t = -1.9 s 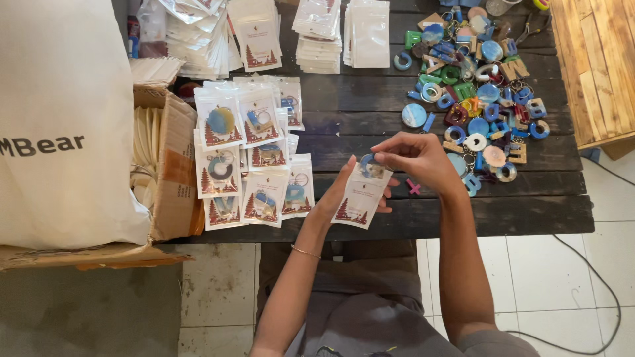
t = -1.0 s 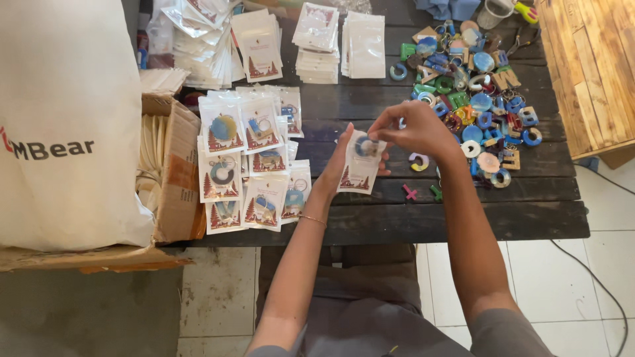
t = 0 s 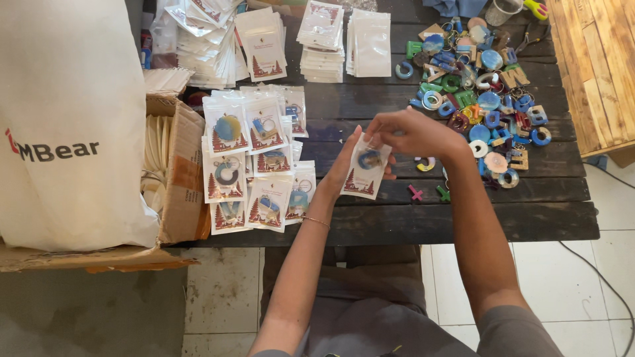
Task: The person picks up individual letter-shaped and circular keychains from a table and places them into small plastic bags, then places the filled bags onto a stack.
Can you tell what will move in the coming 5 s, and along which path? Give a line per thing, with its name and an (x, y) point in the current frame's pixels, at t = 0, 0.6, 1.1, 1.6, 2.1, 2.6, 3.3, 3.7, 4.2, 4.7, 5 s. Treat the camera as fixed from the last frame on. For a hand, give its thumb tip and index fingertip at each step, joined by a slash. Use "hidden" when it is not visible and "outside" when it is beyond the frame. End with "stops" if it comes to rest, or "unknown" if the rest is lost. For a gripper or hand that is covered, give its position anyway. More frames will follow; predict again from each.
small printed plastic bag: (366, 168) (364, 164) (365, 166) (365, 167) (371, 159) (387, 162) (374, 120) (264, 128) (260, 135) stops
blue and tan letter keychain: (369, 160) (367, 158) (365, 170) (364, 177) (372, 172) (383, 173) (368, 131) (262, 139) stops
left hand: (358, 127)/(389, 144) (352, 126)/(385, 140) (351, 127)/(381, 140) (354, 131)/(385, 143) (356, 123)/(367, 131) (381, 142)/(377, 137) (365, 151)/(373, 151) (375, 155)/(385, 153) (378, 154)/(390, 148) stops
right hand: (379, 142)/(365, 140) (379, 140)/(369, 134) (371, 148)/(363, 126) (375, 155)/(367, 132) (370, 148)/(374, 131) (382, 143)/(388, 146) (403, 102)/(399, 104) (277, 103)/(283, 104) (316, 85)/(320, 80) (377, 71)/(372, 59) (378, 69)/(378, 64)

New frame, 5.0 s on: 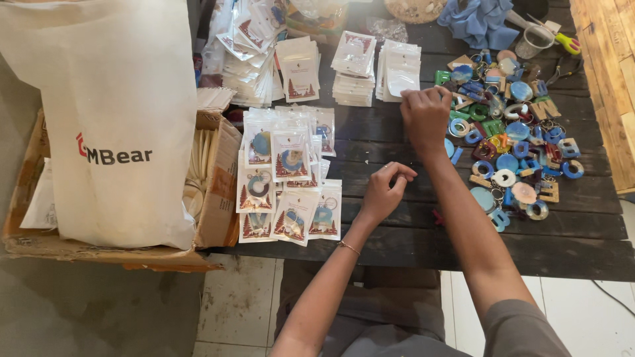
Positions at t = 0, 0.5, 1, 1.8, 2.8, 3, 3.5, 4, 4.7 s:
small printed plastic bag: (403, 73) (441, 107) (405, 180) (383, 198) (380, 193) (382, 195) (389, 196) (384, 201) (389, 202)
left hand: (401, 176)/(414, 175) (399, 169)/(412, 167) (393, 165)/(400, 158) (399, 170)/(401, 170) (401, 177)/(404, 175) (401, 181)/(403, 176) (390, 168)/(419, 180) (395, 174)/(407, 193) (401, 177)/(411, 193)
right hand: (404, 98)/(404, 93) (435, 125)/(468, 108) (412, 162)/(426, 138) (404, 180)/(405, 174) (401, 192)/(403, 184) (402, 191)/(400, 182) (408, 186)/(405, 181) (404, 198)/(400, 194) (413, 195)/(401, 196)

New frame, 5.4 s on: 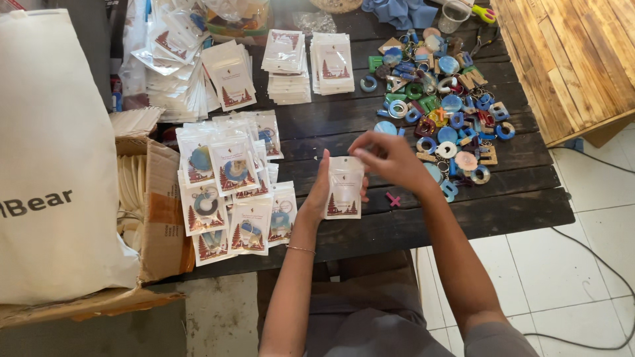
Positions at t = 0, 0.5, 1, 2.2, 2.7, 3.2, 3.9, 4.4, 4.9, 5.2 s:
round blue keychain: (447, 136) hidden hidden (415, 120) (401, 154) (387, 158) (370, 154) (371, 149) (349, 166) (345, 181)
left hand: (325, 152)/(362, 162) (320, 149)/(368, 166) (319, 149)/(368, 166) (317, 147)/(366, 165) (318, 147)/(366, 166) (320, 148)/(367, 167) (312, 151)/(358, 157) (317, 149)/(366, 165) (328, 151)/(370, 181) (328, 152)/(366, 181)
right hand: (353, 161)/(348, 154) (418, 137)/(434, 108) (441, 124)/(438, 110) (465, 97)/(457, 96) (406, 116)/(408, 116) (389, 126)/(386, 130) (378, 155)/(383, 117) (379, 147)/(389, 113) (355, 160)/(355, 128) (347, 166)/(341, 162)

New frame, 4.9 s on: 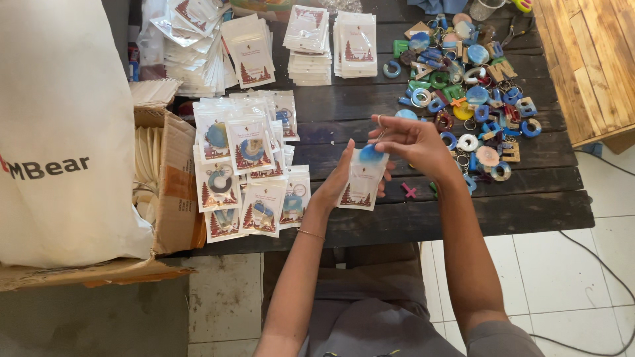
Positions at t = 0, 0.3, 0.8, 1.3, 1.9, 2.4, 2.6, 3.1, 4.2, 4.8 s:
small printed plastic bag: (362, 179) (361, 179) (362, 181) (363, 181) (365, 179) (375, 173) (372, 173) (391, 119) (225, 155) (221, 172)
round blue keychain: (371, 154) (366, 169) (364, 181) (362, 189) (363, 190) (371, 183) (368, 183) (384, 135) (228, 166) (220, 183)
left hand: (349, 137)/(390, 170) (348, 138)/(385, 171) (351, 147)/(386, 164) (349, 144)/(385, 164) (340, 147)/(384, 150) (369, 148)/(368, 153) (366, 150)/(364, 155) (347, 147)/(359, 139) (361, 172)/(365, 169) (385, 188)/(388, 185)
right hand: (377, 148)/(380, 114) (370, 153)/(363, 149) (371, 162)/(372, 160) (370, 168)/(376, 163) (370, 173)/(371, 175) (374, 155)/(378, 139) (375, 159)/(379, 154) (404, 106)/(410, 109) (229, 122)/(227, 120) (258, 143)/(253, 133)

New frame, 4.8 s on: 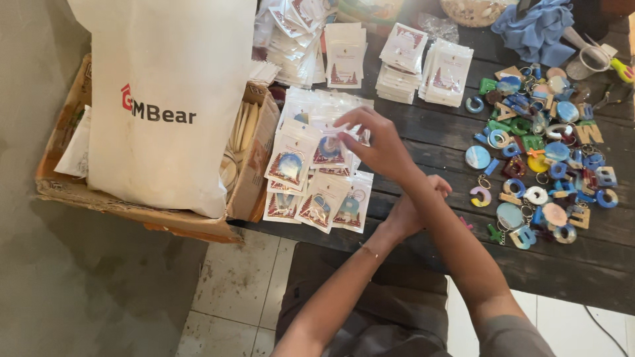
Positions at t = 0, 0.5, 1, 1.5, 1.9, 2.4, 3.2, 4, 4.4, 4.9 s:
small printed plastic bag: (292, 159) (292, 159) (292, 159) (285, 154) (287, 133) (301, 138) stops
round blue keychain: (289, 167) (289, 167) (289, 167) (282, 165) (289, 158) (299, 148) stops
small printed plastic bag: (447, 72) (447, 72) (443, 70) (482, 70) (472, 125) (476, 157) (444, 172) (417, 213) (427, 175) (429, 172)
printed bag with teal keychain: (353, 202) (355, 200) (358, 193) (359, 195) (359, 195) (364, 186) (359, 185) stops
printed bag with blue letter keychain: (322, 203) (319, 194) (322, 189) (320, 192) (318, 194) (319, 191) (325, 188) stops
left hand: (432, 214)/(436, 212) (360, 229)/(367, 219) (349, 213)/(351, 200) (345, 175)/(344, 140) (344, 156)/(343, 112) (383, 221)/(391, 190) (418, 201)/(421, 195) (404, 204)/(418, 208) (425, 147)/(451, 170) (418, 147)/(445, 170)
right hand: (338, 138)/(338, 128) (451, 113)/(457, 91) (437, 98)/(439, 87) (496, 82)/(493, 80) (501, 136)/(499, 132) (506, 167)/(505, 165) (470, 195)/(475, 192) (438, 204)/(436, 204) (449, 156)/(449, 157) (443, 162)/(450, 154)

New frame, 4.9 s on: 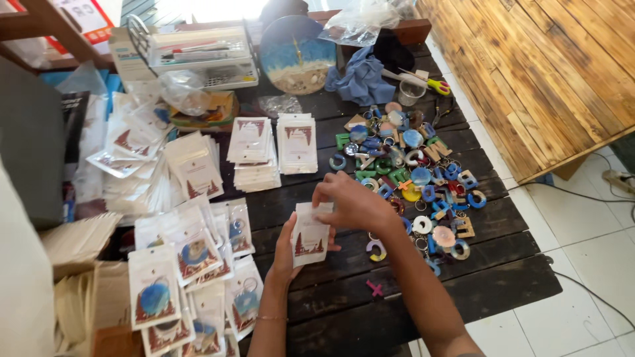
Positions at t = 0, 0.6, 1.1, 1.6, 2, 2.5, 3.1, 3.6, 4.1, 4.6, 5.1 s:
small printed plastic bag: (311, 234) (310, 230) (309, 227) (310, 225) (309, 224) (307, 224) (309, 223) (307, 222) (303, 220) stops
white ring-shaped letter keychain: (415, 158) (415, 158) (415, 158) (423, 144) (423, 133) (402, 105) (381, 139) (347, 154) (367, 150) (369, 152) (372, 154)
left hand: (294, 210)/(331, 218) (286, 212)/(328, 213) (289, 208)/(328, 209) (286, 206)/(336, 206) (285, 204)/(336, 205) (284, 206)/(334, 204) (284, 205)/(333, 204) (281, 205)/(331, 203) stops
right hand: (319, 219)/(322, 208) (318, 208)/(321, 209) (315, 212)/(317, 211) (418, 156)/(436, 136) (415, 144)/(430, 130) (422, 119)/(401, 105) (375, 133)/(388, 141) (349, 149)/(353, 161) (355, 148)/(361, 166) (361, 147)/(365, 172) (374, 153)/(375, 156)

